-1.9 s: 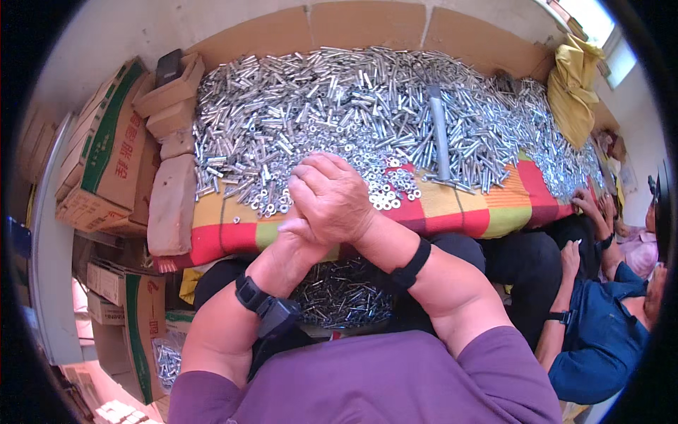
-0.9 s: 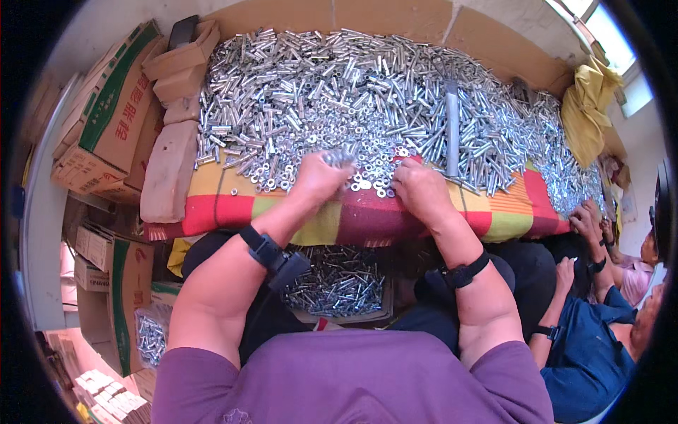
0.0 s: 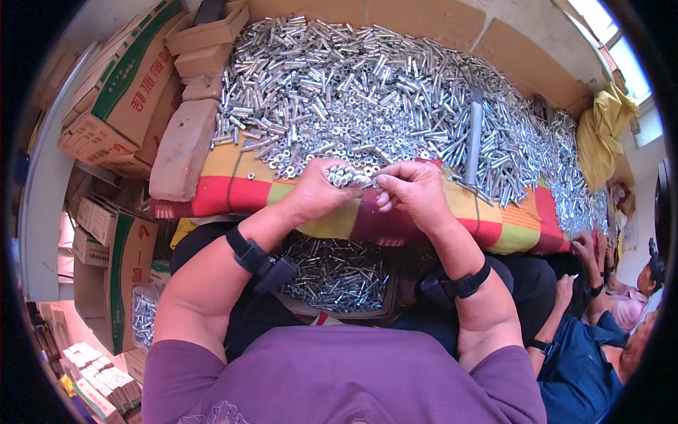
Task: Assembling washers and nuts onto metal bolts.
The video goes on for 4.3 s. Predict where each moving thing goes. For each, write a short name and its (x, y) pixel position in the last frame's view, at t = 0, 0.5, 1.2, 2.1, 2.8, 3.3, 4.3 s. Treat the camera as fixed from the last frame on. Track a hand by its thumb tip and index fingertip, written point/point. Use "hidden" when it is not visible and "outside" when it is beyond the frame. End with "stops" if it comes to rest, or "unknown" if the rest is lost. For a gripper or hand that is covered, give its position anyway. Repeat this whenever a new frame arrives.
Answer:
bunch of silver bolts: (343, 177) (330, 168) (319, 164) (332, 165) (312, 150) (319, 162) (309, 172)
left hand: (361, 191)/(360, 184) (347, 187)/(344, 176) (336, 176)/(333, 169) (351, 180)/(347, 175) (337, 161)/(330, 159) (336, 175)/(333, 174) (327, 187)/(326, 175)
right hand: (381, 177)/(376, 176) (368, 168)/(363, 171) (368, 172)/(365, 170) (372, 169)/(369, 165) (410, 148)/(377, 142) (368, 162)/(374, 160) (344, 172)/(345, 174)

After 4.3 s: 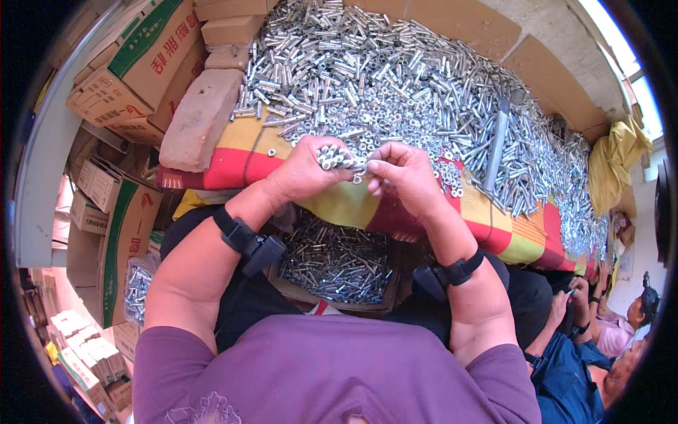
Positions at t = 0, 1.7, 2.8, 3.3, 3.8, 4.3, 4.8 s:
bunch of silver bolts: (334, 158) (376, 168) (342, 153) (341, 162) (338, 151) (358, 154) (358, 157)
left hand: (350, 175)/(350, 162) (388, 184)/(384, 172) (353, 165)/(355, 163) (354, 178)/(350, 172) (350, 164)/(347, 162) (375, 171)/(371, 164) (369, 170)/(373, 167)
right hand: (370, 162)/(371, 164) (417, 128)/(397, 129) (374, 169)/(378, 163) (373, 166)/(373, 167) (371, 156)/(373, 155) (394, 159)/(391, 156) (394, 168)/(391, 156)

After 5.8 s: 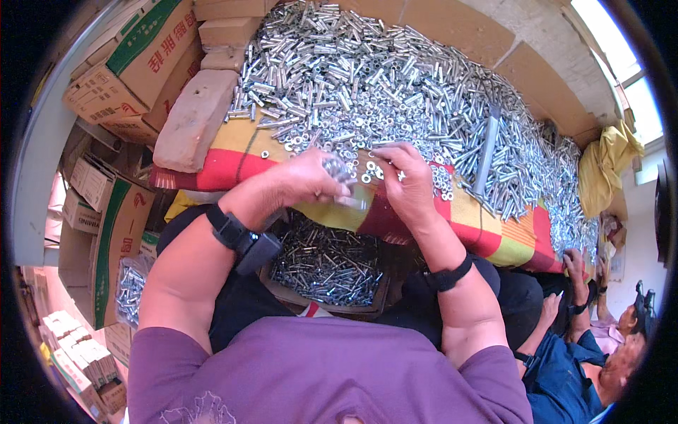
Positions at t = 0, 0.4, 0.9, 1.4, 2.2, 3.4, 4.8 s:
bunch of silver bolts: (337, 171) (340, 172) (346, 164) (329, 154) (340, 148) (332, 156) (363, 162)
left hand: (349, 188)/(347, 184) (352, 168)/(354, 172) (354, 175)/(351, 168) (344, 170)/(343, 162) (355, 158)/(349, 153) (345, 173)/(342, 167) (378, 177)/(377, 170)
right hand: (384, 161)/(377, 153) (377, 167)/(381, 162) (373, 162)/(371, 163) (361, 149)/(359, 150) (373, 149)/(371, 145) (384, 155)/(373, 143) (398, 165)/(393, 167)

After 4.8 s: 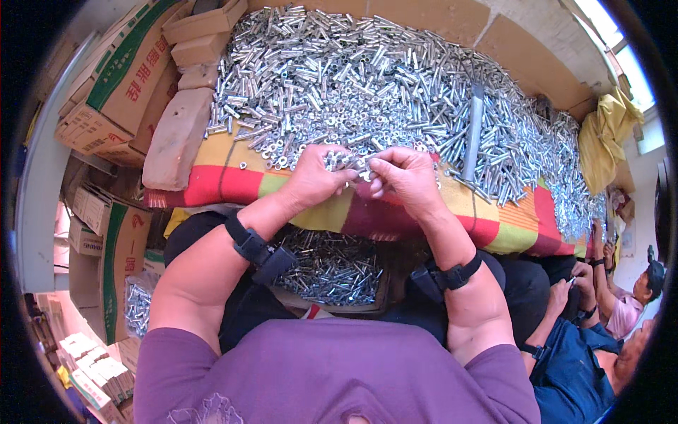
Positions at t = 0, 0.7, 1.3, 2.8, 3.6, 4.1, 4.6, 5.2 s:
bunch of silver bolts: (340, 161) (317, 152) (333, 156) (326, 155) (316, 151) (307, 139) (324, 145) (330, 149)
left hand: (357, 174)/(355, 167) (335, 164)/(331, 160) (352, 166)/(352, 163) (342, 169)/(338, 166) (335, 162)/(335, 162) (327, 149)/(325, 146) (342, 158)/(339, 154) (347, 160)/(346, 156)
right hand: (374, 160)/(370, 163) (369, 161)/(370, 161) (370, 157)/(366, 151) (371, 163)/(370, 161) (352, 150)/(348, 152) (370, 132)/(371, 127) (372, 133)/(375, 129) (364, 149)/(361, 148)

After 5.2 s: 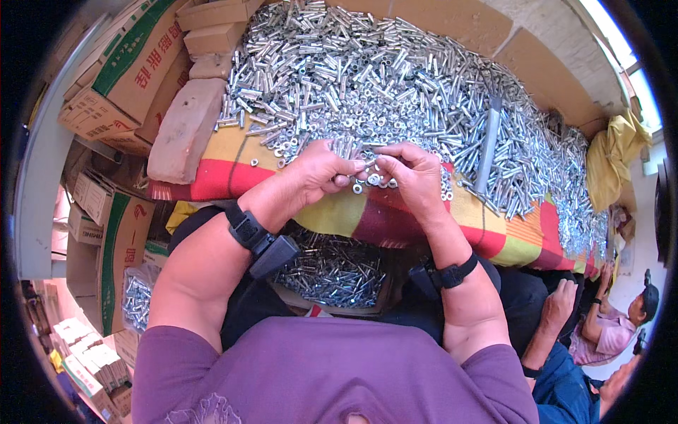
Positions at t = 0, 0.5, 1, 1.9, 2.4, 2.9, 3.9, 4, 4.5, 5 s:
bunch of silver bolts: (346, 152) (339, 134) (338, 141) (334, 170) (340, 162) (331, 153) (358, 170) (360, 171) (351, 155) (362, 161)
left hand: (363, 165)/(362, 160) (358, 151)/(354, 146) (355, 157)/(353, 155) (351, 187)/(348, 188) (355, 177)/(352, 178) (344, 166)/(342, 164) (372, 188)/(373, 182) (376, 189)/(376, 184) (368, 169)/(365, 166) (379, 179)/(377, 174)
right hand: (382, 155)/(379, 153) (373, 145)/(373, 147) (370, 148)/(371, 155) (370, 184)/(375, 180) (391, 166)/(396, 165) (387, 190)/(388, 187) (391, 183)/(387, 179) (395, 181)/(391, 176) (415, 182)/(420, 181) (399, 174)/(398, 172)

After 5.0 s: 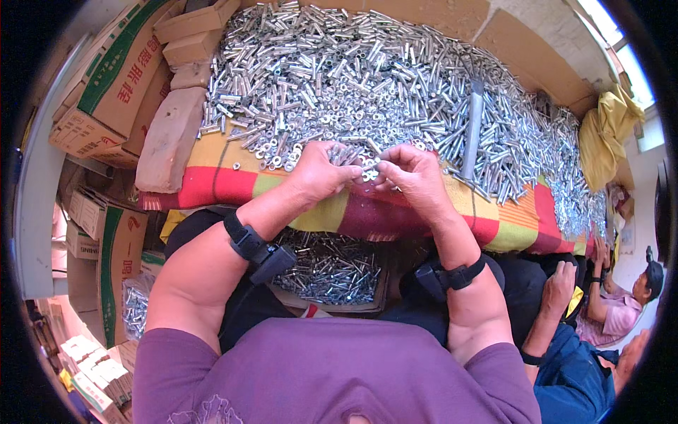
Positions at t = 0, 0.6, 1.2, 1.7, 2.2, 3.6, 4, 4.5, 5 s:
bunch of silver bolts: (343, 156) (337, 146) (311, 154) (313, 159) (312, 158) (317, 152) (321, 150) (343, 161) (322, 171)
silver bolt with washer and nut: hidden hidden hidden hidden hidden (340, 160) (344, 161) (369, 176) (343, 243)
left hand: (361, 173)/(359, 168) (355, 163)/(351, 162) (327, 164)/(323, 161) (324, 169)/(324, 169) (325, 170)/(321, 169) (338, 163)/(334, 162) (342, 159)/(341, 163) (357, 173)/(351, 173) (337, 178)/(337, 183)
right hand: (381, 166)/(379, 164) (363, 153)/(365, 163) (353, 155)/(353, 144) (355, 156)/(361, 152) (356, 167)/(360, 162) (355, 155)/(353, 151) (357, 155)/(357, 156) (387, 110)/(357, 114) (358, 146)/(365, 147)

